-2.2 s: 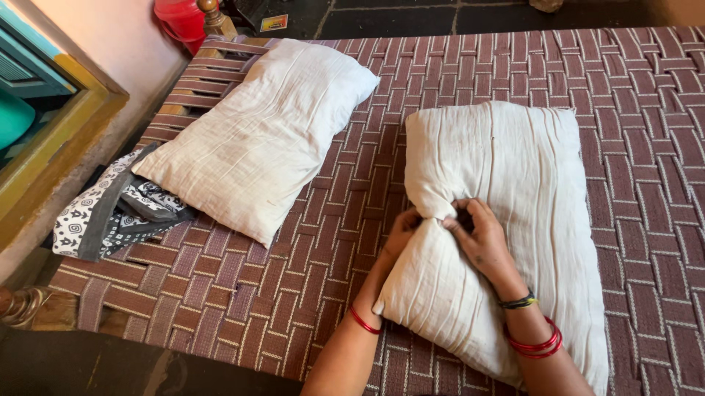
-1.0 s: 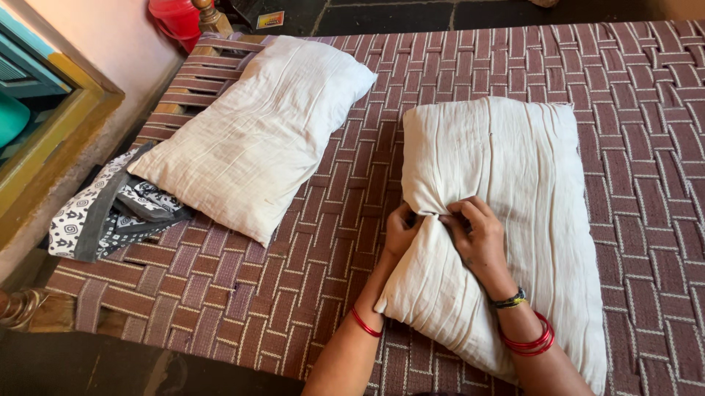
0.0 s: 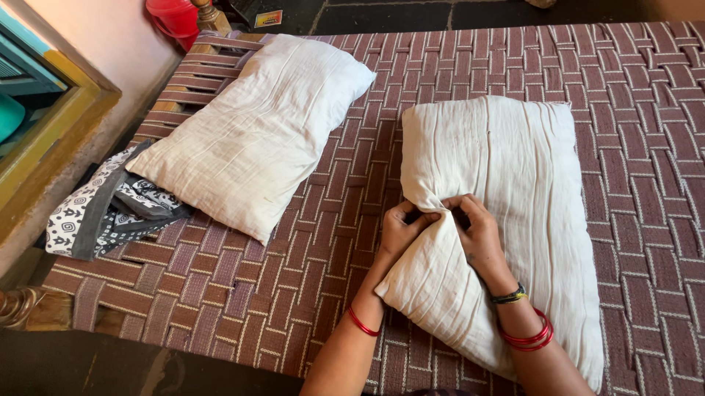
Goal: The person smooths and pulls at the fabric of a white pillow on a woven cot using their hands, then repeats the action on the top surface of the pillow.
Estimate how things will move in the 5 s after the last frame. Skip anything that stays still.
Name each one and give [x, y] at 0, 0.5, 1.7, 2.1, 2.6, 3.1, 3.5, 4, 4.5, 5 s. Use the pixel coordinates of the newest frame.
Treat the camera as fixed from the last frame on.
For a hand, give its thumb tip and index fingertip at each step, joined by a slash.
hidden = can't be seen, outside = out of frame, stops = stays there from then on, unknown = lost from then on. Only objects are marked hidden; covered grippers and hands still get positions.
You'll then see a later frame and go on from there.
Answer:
left hand: [435, 216]/[433, 207] [412, 204]/[405, 198] [414, 202]/[420, 212] [408, 214]/[419, 221] [415, 221]/[420, 212] [404, 215]/[405, 212] [408, 216]/[406, 204] [416, 215]/[412, 212] [404, 216]/[400, 215] [403, 213]/[406, 210]
right hand: [445, 217]/[445, 204] [445, 215]/[444, 216] [421, 241]/[431, 229] [441, 220]/[445, 212] [434, 226]/[442, 210] [423, 230]/[428, 223] [434, 219]/[442, 203] [422, 226]/[434, 224] [418, 222]/[420, 205] [419, 220]/[425, 205]

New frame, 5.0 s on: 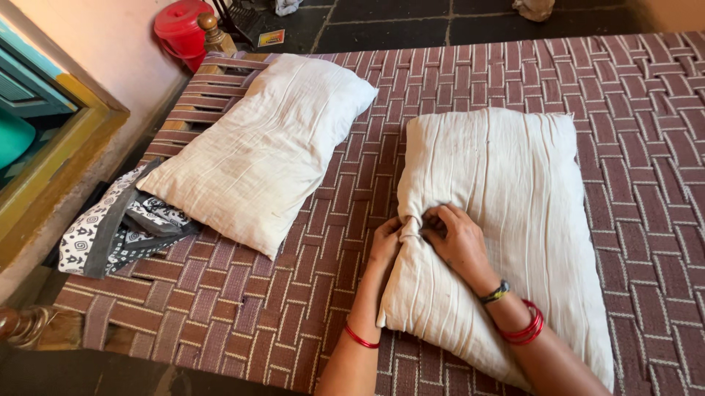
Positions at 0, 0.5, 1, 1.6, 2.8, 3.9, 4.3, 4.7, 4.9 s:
white pillow: [502, 240] [503, 239] [502, 232] [496, 227] [502, 234] [501, 232] [500, 233] stops
left hand: [409, 224]/[412, 221] [414, 226]/[412, 217] [416, 222]/[416, 221] [422, 226]/[419, 225] [424, 226]/[422, 226] [407, 218]/[397, 225] [420, 220]/[415, 226] [424, 226]/[427, 227] [417, 232]/[415, 226]
right hand: [424, 231]/[430, 216] [429, 230]/[427, 220] [427, 228]/[431, 217] [435, 231]/[435, 222] [431, 239]/[435, 227] [433, 227]/[440, 216] [428, 233]/[433, 221] [434, 230]/[441, 215] [436, 222]/[440, 216]

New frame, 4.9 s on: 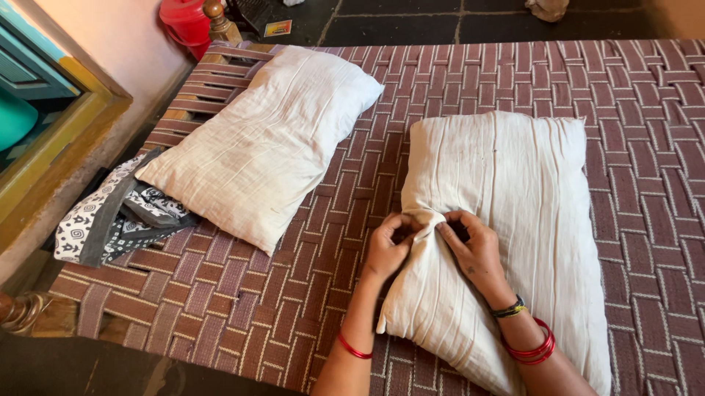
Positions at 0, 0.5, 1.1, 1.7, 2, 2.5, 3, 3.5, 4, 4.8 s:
left hand: [420, 235]/[418, 228] [418, 232]/[419, 225] [420, 235]/[424, 228] [420, 236]/[422, 220] [420, 236]/[423, 232] [422, 235]/[421, 225] [424, 238]/[425, 223] [426, 238]/[431, 224] [433, 241]/[424, 223] [422, 234]/[423, 217]
right hand: [440, 226]/[444, 220] [431, 243]/[435, 225] [432, 238]/[439, 224] [432, 237]/[434, 229] [447, 225]/[453, 217] [438, 234]/[444, 220] [435, 235]/[442, 228] [458, 220]/[463, 213] [433, 244]/[431, 241] [437, 235]/[435, 228]

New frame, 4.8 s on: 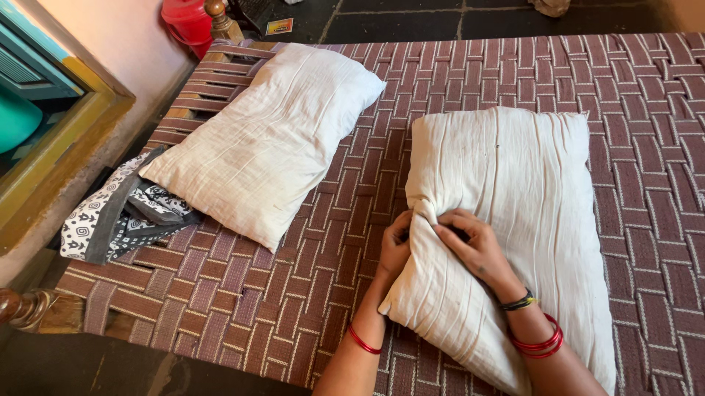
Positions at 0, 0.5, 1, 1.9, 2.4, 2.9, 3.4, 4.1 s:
left hand: [424, 230]/[425, 214] [414, 225]/[414, 222] [418, 228]/[416, 220] [426, 230]/[425, 220] [405, 213]/[406, 208] [425, 226]/[424, 217] [424, 230]/[424, 221] [427, 236]/[424, 214]
right hand: [438, 232]/[436, 225] [432, 238]/[439, 231] [441, 224]/[440, 215] [442, 234]/[444, 215] [446, 221]/[438, 224] [438, 230]/[440, 216] [442, 235]/[447, 216] [445, 231]/[446, 217]

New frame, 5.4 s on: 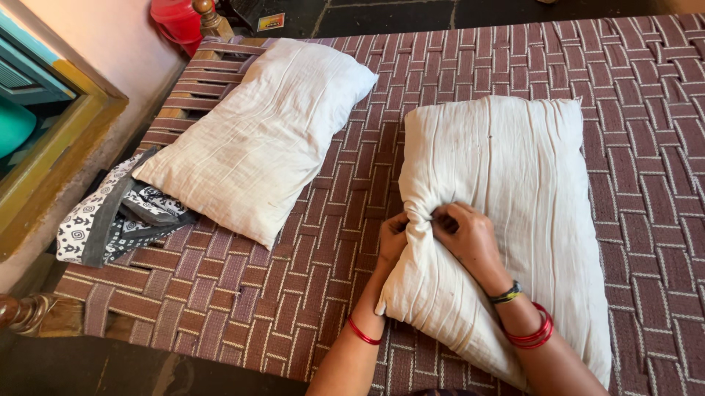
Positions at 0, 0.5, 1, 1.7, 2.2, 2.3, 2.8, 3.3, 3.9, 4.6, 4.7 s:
left hand: [419, 227]/[421, 218] [424, 229]/[424, 216] [434, 228]/[432, 230] [425, 226]/[426, 220] [427, 231]/[429, 216] [427, 228]/[431, 217] [423, 224]/[424, 213] [426, 226]/[426, 213] [421, 222]/[419, 209] [412, 217]/[411, 213] [404, 212]/[399, 214]
right hand: [436, 224]/[439, 213] [435, 227]/[438, 217] [488, 187]/[496, 180] [456, 213]/[459, 200] [450, 214]/[457, 201] [457, 212]/[465, 203] [454, 211]/[461, 198] [436, 227]/[444, 210] [438, 226]/[442, 208] [461, 206]/[468, 199] [466, 205]/[471, 199]

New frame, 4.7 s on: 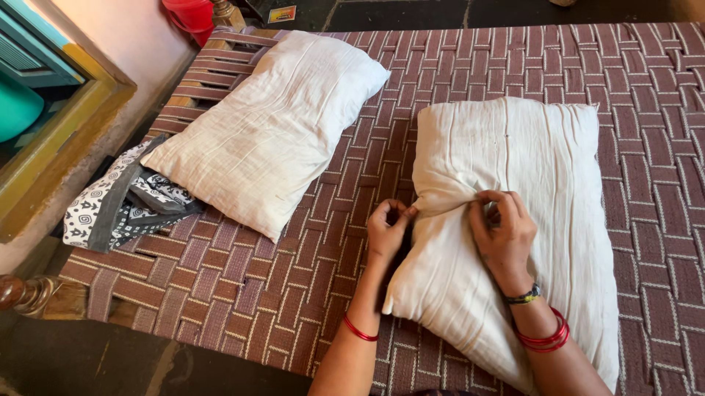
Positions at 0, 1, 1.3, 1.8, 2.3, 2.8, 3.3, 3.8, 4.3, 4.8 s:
left hand: [411, 209]/[407, 211] [430, 231]/[435, 220] [430, 225]/[431, 215] [430, 227]/[432, 217] [434, 229]/[439, 214] [438, 235]/[448, 216] [438, 230]/[443, 214] [434, 228]/[439, 214] [440, 233]/[452, 223] [445, 231]/[453, 231]
right hand: [477, 204]/[482, 198] [453, 225]/[459, 213] [448, 231]/[443, 217] [447, 231]/[449, 217] [450, 223]/[458, 216] [462, 215]/[472, 212] [464, 216]/[472, 209] [447, 225]/[456, 214] [473, 210]/[482, 201] [476, 197]/[487, 195]

